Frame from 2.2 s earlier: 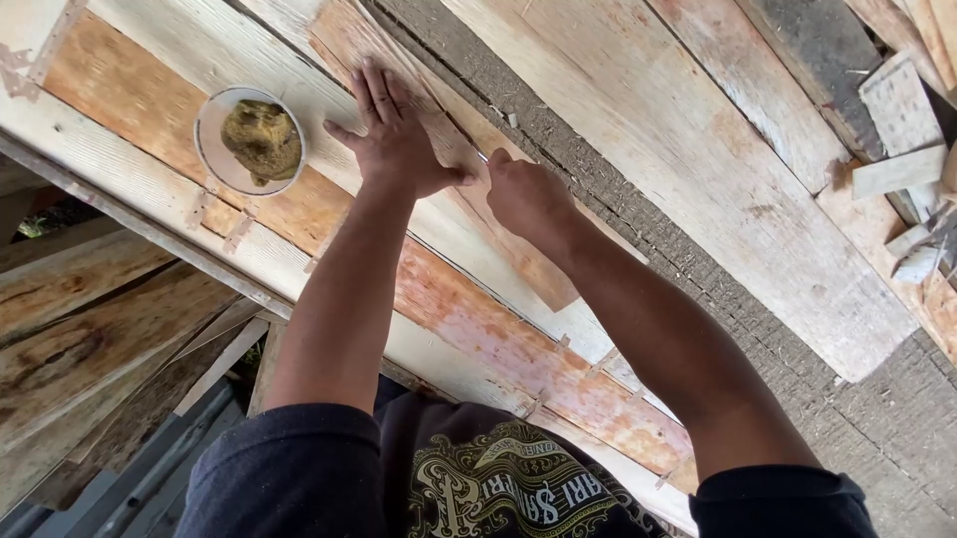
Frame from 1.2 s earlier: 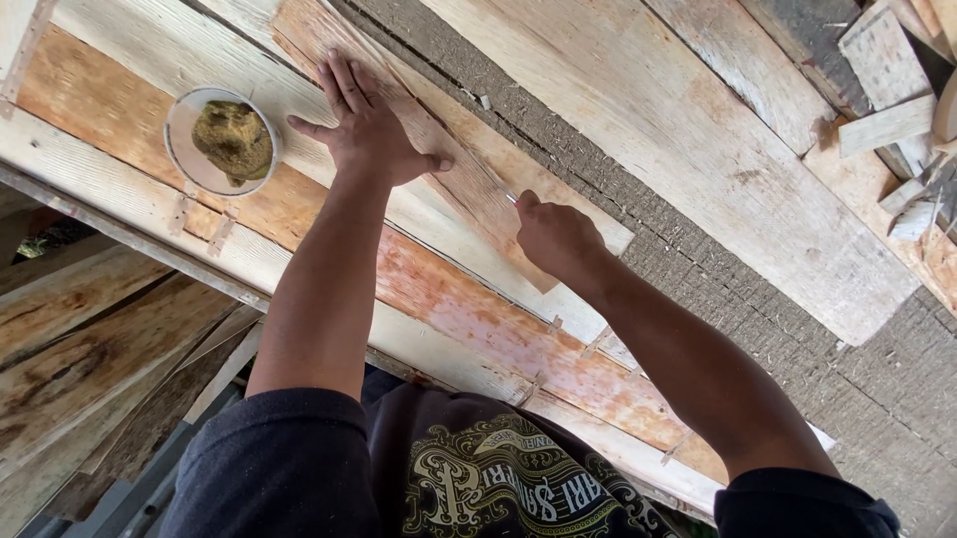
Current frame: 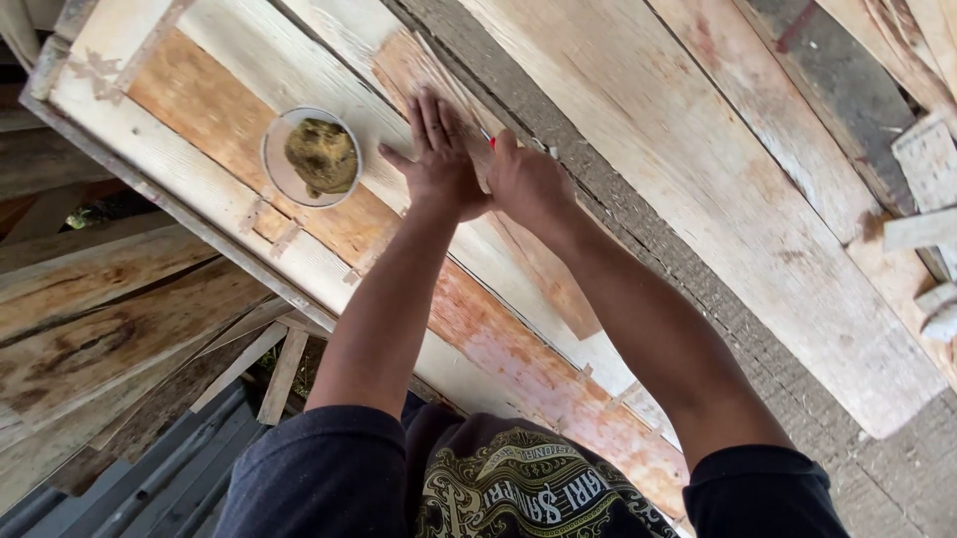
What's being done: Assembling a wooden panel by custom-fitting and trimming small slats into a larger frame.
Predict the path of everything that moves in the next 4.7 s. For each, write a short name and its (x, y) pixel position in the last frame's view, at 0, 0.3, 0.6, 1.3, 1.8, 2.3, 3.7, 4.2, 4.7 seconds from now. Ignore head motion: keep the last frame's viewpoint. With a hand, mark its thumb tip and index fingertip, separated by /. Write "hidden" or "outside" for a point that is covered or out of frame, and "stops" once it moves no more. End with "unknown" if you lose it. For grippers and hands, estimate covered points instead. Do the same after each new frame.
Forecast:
red utility knife: (490, 140) (443, 61) (432, 54) (431, 51) (459, 94) (491, 139) (534, 201) (547, 219) (556, 236)
right hand: (496, 161)/(513, 153) (444, 85)/(466, 72) (439, 83)/(457, 63) (439, 84)/(457, 68) (469, 115)/(483, 112) (512, 167)/(516, 157) (556, 227)/(559, 220) (563, 243)/(568, 234) (571, 260)/(578, 251)

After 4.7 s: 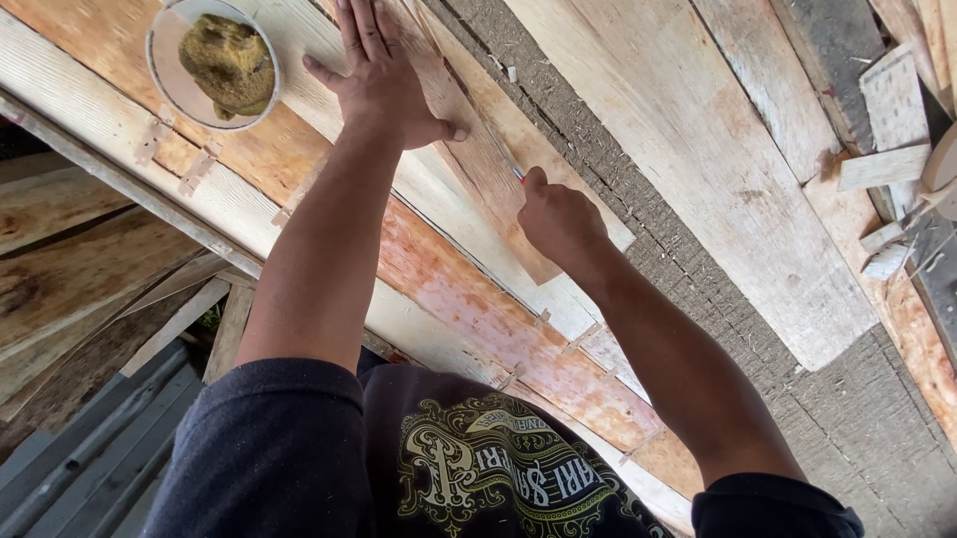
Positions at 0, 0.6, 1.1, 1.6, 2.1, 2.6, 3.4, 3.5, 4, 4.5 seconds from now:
red utility knife: (520, 176) (537, 197) (529, 173) (512, 163) (512, 168) (530, 199) (558, 230) (565, 234) (528, 153) (529, 142)
thin wood sliver: hidden hidden hidden hidden hidden hidden hidden hidden (479, 46) (455, 20)
left hand: (461, 133)/(375, 6) (462, 134)/(377, 5) (463, 135)/(373, 7) (462, 133)/(375, 9) (455, 131)/(369, 6) (455, 132)/(369, 4) (459, 134)/(368, 3) (459, 133)/outside (455, 128)/outside (450, 128)/outside
right hand: (535, 203)/(543, 193) (552, 225)/(557, 213) (534, 193)/(545, 187) (519, 188)/(529, 175) (529, 194)/(536, 180) (541, 227)/(552, 213) (572, 252)/(577, 245) (572, 253)/(578, 245) (514, 173)/(531, 167) (525, 162)/(535, 159)

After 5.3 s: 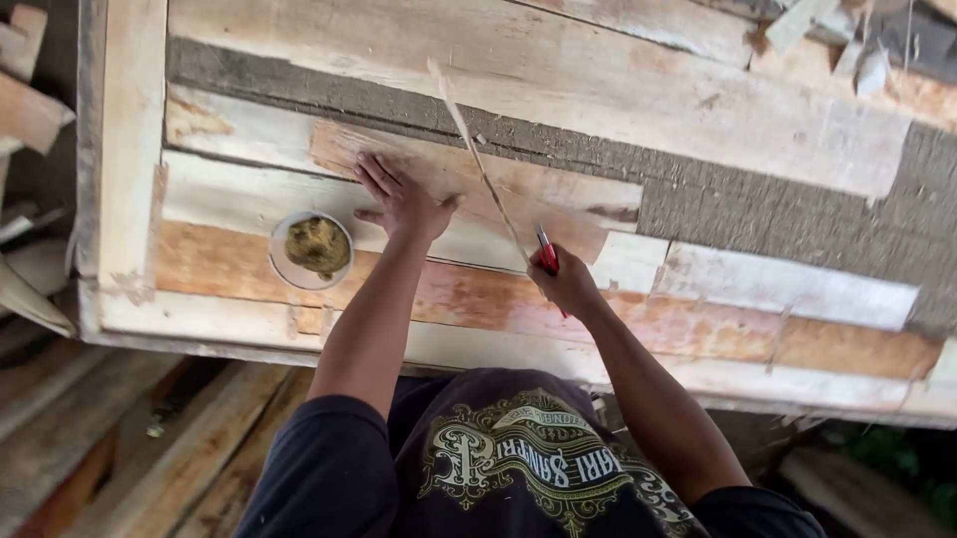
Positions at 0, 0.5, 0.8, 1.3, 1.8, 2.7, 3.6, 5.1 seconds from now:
red utility knife: (549, 257) (639, 255) (659, 283) (592, 244) (562, 196) (479, 133) (472, 139) (480, 127)
long tan wooden slat: (464, 187) (502, 200) (515, 231) (490, 259) stops
pale slat with red streaks: hidden (504, 187) (504, 187) (474, 201) (399, 133) (252, 48) (247, 42) (231, 31)
thin wood sliver: (483, 172) (435, 282) stops
left hand: (457, 196)/(379, 156) (387, 146)/(358, 128) (379, 153)/(371, 151) (353, 155)/(343, 139) (274, 114)/(272, 97) (223, 97)/(192, 64) (238, 102)/(197, 70) (298, 126)/(241, 65)
right hand: (533, 273)/(534, 266) (618, 251)/(632, 251) (640, 276)/(648, 284) (568, 248)/(580, 246) (543, 198)/(548, 193) (454, 143)/(465, 138) (447, 145)/(456, 137) (452, 123)/(461, 126)

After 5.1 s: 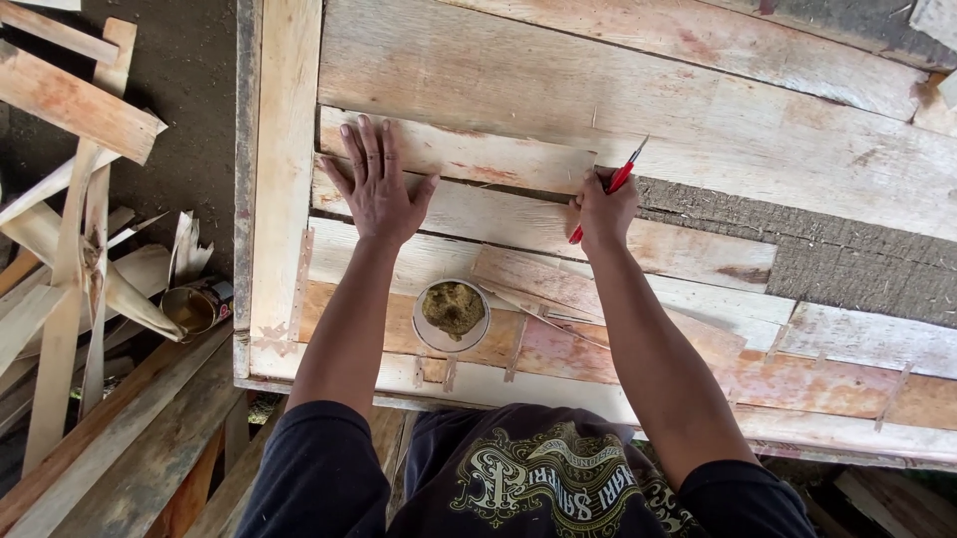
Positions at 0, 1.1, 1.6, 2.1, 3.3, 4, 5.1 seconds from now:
red utility knife: (619, 178) (609, 178) (603, 179) (603, 177) (596, 170) (628, 211) (612, 235)
left hand: (434, 177)/(384, 120) (432, 174)/(386, 123) (430, 174)/(387, 124) (428, 175)/(386, 126) (430, 173)/(382, 126) (483, 185)/(455, 127) (484, 175)/(457, 123)
right hand: (588, 172)/(596, 175) (588, 184)/(594, 182) (578, 186)/(591, 183) (576, 187)/(588, 182) (567, 182)/(584, 176) (608, 217)/(632, 207) (592, 248)/(611, 219)

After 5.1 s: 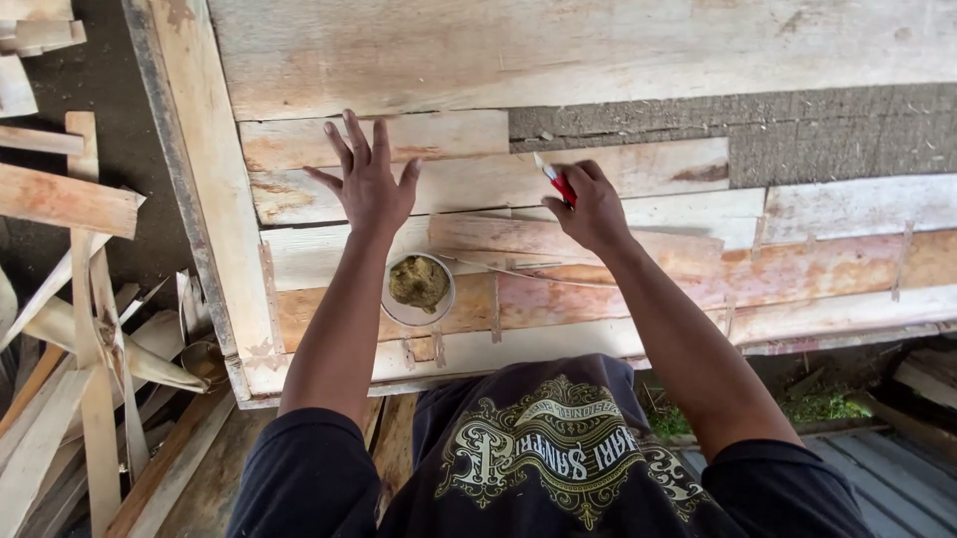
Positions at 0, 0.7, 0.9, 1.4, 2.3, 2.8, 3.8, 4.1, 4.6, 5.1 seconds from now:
red utility knife: (561, 184) (601, 249) (646, 240) (695, 261) (706, 200) (695, 157) (663, 142) (660, 142) (661, 143) (713, 163)
long tan wooden slat: (568, 244) (621, 236) (633, 217) (643, 242) (563, 78) (641, 132) (623, 136) stops
left hand: (416, 159)/(378, 119) (519, 204)/(511, 174) (512, 196)/(476, 164) (619, 217)/(607, 202) (614, 148)/(587, 143) (620, 140)/(618, 109) (590, 167)/(593, 114) (596, 162)/(592, 113) stops
right hand: (546, 203)/(554, 168) (604, 256)/(606, 216) (642, 247)/(658, 206) (687, 246)/(669, 255) (687, 214)/(685, 195) (663, 166)/(705, 105) (650, 167)/(651, 113) (645, 165)/(650, 115) (650, 160)/(654, 116) (681, 173)/(703, 176)

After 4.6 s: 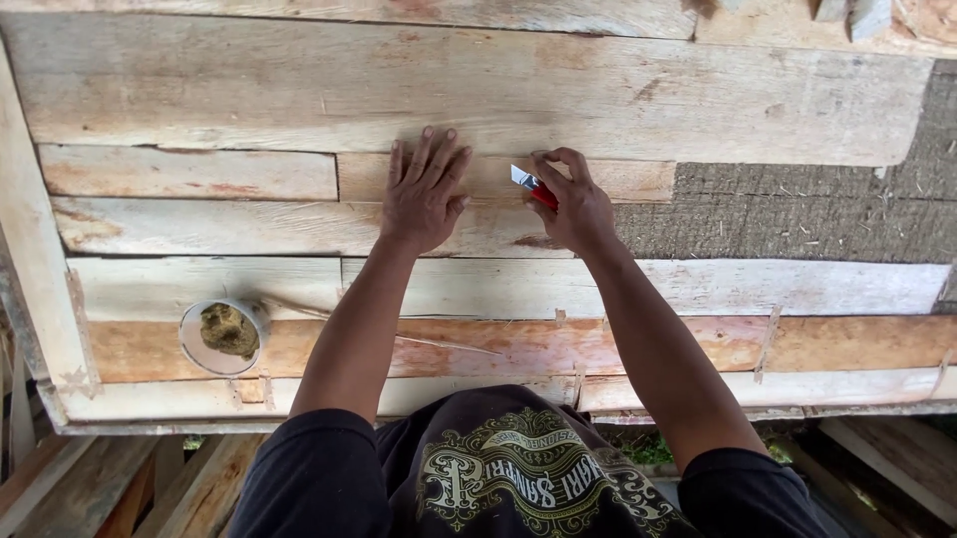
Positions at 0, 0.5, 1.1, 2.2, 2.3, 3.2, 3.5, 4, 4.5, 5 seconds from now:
red utility knife: (540, 191) (605, 212) (595, 213) (612, 204) (613, 203) (607, 202) (605, 206) (591, 189) (589, 192) (403, 148)
long tan wooden slat: (504, 178) (511, 175) (512, 175) (512, 178) (511, 178) (500, 182) (499, 186) (497, 186) (492, 187) (482, 194)
left hand: (469, 197)/(470, 151) (468, 197)/(470, 148) (469, 196)/(470, 147) (475, 200)/(472, 150) (475, 200)/(472, 151) (463, 198)/(461, 155) (465, 198)/(457, 165) (465, 196)/(455, 164) (457, 194)/(448, 168) (455, 187)/(433, 178)
right hand: (529, 207)/(532, 162) (572, 220)/(596, 224) (573, 230)/(580, 222) (592, 201)/(593, 210) (592, 201)/(593, 211) (587, 200)/(589, 212) (584, 207)/(588, 218) (564, 190)/(590, 160) (561, 192)/(582, 174) (400, 159)/(413, 146)

